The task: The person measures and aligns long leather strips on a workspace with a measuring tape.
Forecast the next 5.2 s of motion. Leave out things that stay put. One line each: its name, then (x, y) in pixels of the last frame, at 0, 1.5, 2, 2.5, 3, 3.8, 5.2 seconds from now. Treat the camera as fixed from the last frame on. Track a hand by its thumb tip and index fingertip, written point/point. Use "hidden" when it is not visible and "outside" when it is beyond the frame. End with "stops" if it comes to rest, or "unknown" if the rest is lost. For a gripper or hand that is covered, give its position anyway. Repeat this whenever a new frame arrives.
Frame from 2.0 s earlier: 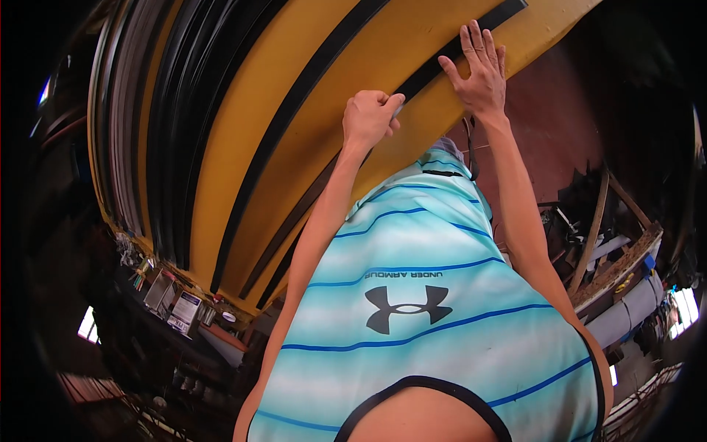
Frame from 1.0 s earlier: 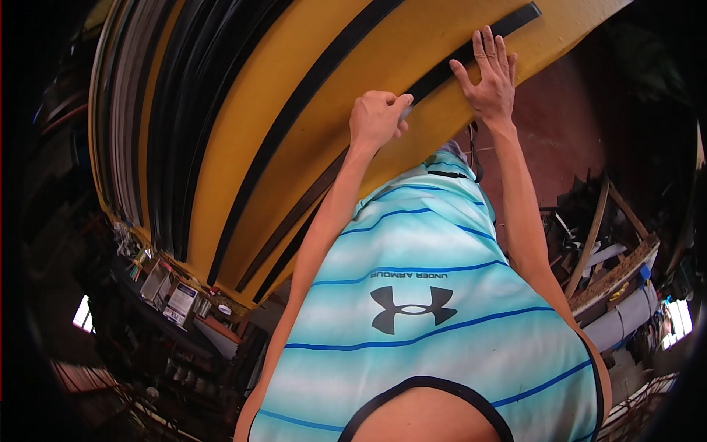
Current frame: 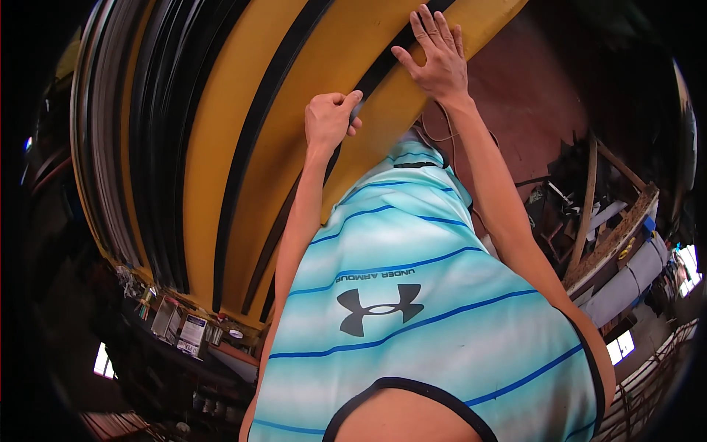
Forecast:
right hand: (396, 52)/(416, 15) (395, 51)/(412, 13) (391, 53)/(401, 15) (367, 78)/(361, 37) (387, 38)/(381, 7) (402, 60)/(386, 34) (410, 37)/(411, 0)

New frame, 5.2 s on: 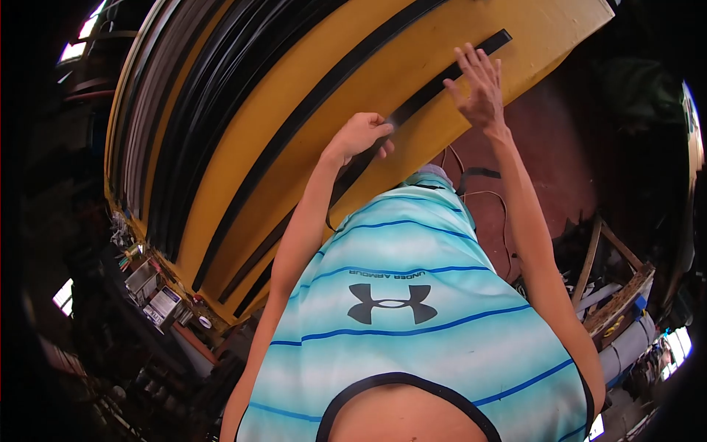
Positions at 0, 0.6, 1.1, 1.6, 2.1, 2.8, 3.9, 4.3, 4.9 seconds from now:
long black leather strip: (395, 119) (386, 126) (380, 130) (377, 130) (363, 138) (365, 141) (372, 131) (375, 130) (381, 135)
left hand: (391, 126)/(389, 132) (390, 130)/(384, 140) (380, 133)/(372, 123) (368, 125)/(369, 118) (361, 159)/(348, 141) (363, 162)/(348, 147) (369, 135)/(364, 142) (369, 136)/(363, 142) (377, 142)/(371, 145)
right hand: (446, 83)/(455, 52) (390, 140)/(383, 113) (388, 136)/(384, 111) (388, 130)/(384, 104) (385, 130)/(384, 104) (389, 132)/(385, 104) (403, 122)/(392, 97) (421, 104)/(412, 89) (410, 126)/(394, 108)

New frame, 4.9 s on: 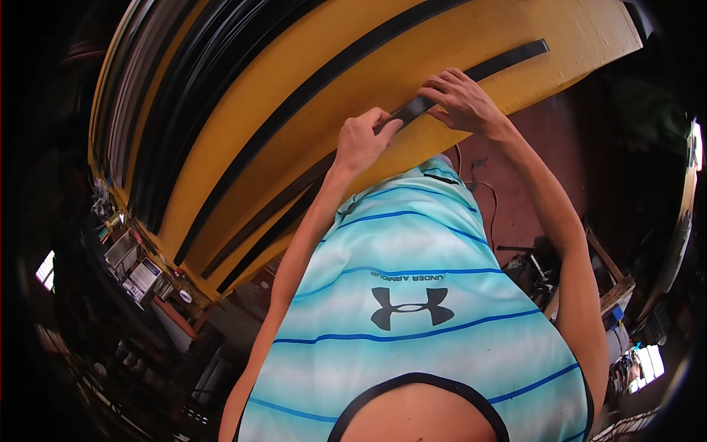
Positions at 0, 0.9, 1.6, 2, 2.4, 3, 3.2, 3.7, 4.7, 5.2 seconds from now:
long black leather strip: (402, 116) (392, 115) stops
left hand: (398, 123)/(390, 125) (387, 117)/(376, 130) (388, 121)/(377, 132) stops
right hand: (433, 111)/(420, 90) (431, 105)/(420, 85) (430, 105)/(431, 90) (422, 98)/(430, 89) (421, 95)/(431, 88) (421, 95)/(431, 88) (422, 96)/(431, 89) (421, 98)/(433, 91) (410, 102)/(435, 90) unknown

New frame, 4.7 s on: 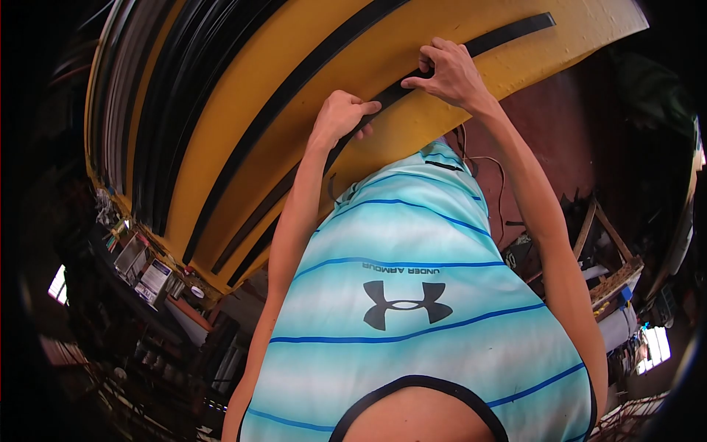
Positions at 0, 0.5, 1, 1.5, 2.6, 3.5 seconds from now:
long black leather strip: (384, 99) (384, 99) (383, 100) (384, 102) (384, 98) (368, 113)
left hand: (378, 106)/(369, 119) (377, 106)/(369, 120) (379, 107)/(370, 120) (377, 108)/(371, 127) (376, 106)/(369, 124) (364, 118)/(358, 132)

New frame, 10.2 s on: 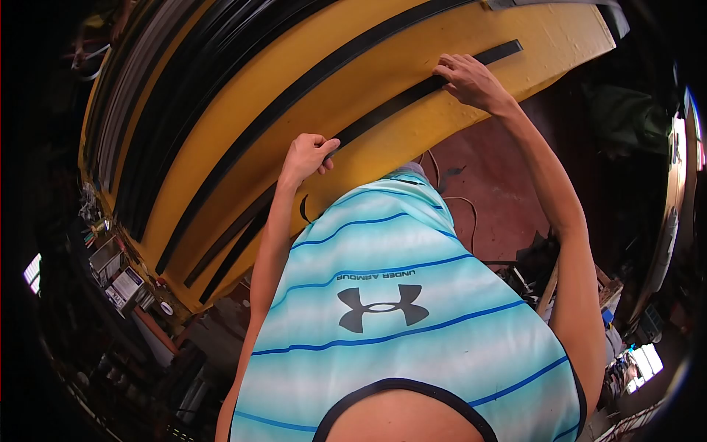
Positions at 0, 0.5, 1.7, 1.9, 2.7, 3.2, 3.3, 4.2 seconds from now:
long black leather strip: (346, 136) (345, 136) (328, 149) (326, 151) (331, 154) (327, 158) (326, 158) (305, 168)
left hand: (337, 141)/(331, 154) (338, 140)/(332, 154) (338, 153)/(330, 156) (337, 154)/(331, 158) (333, 156)/(331, 168) (329, 162)/(329, 166) (334, 163)/(327, 167) (310, 182)/(300, 176)
right hand: (446, 87)/(436, 71) (376, 132)/(361, 112) (345, 149)/(336, 140) (344, 150)/(333, 140) (345, 158)/(336, 150) (344, 159)/(330, 146) (342, 160)/(328, 148) (348, 147)/(334, 133)

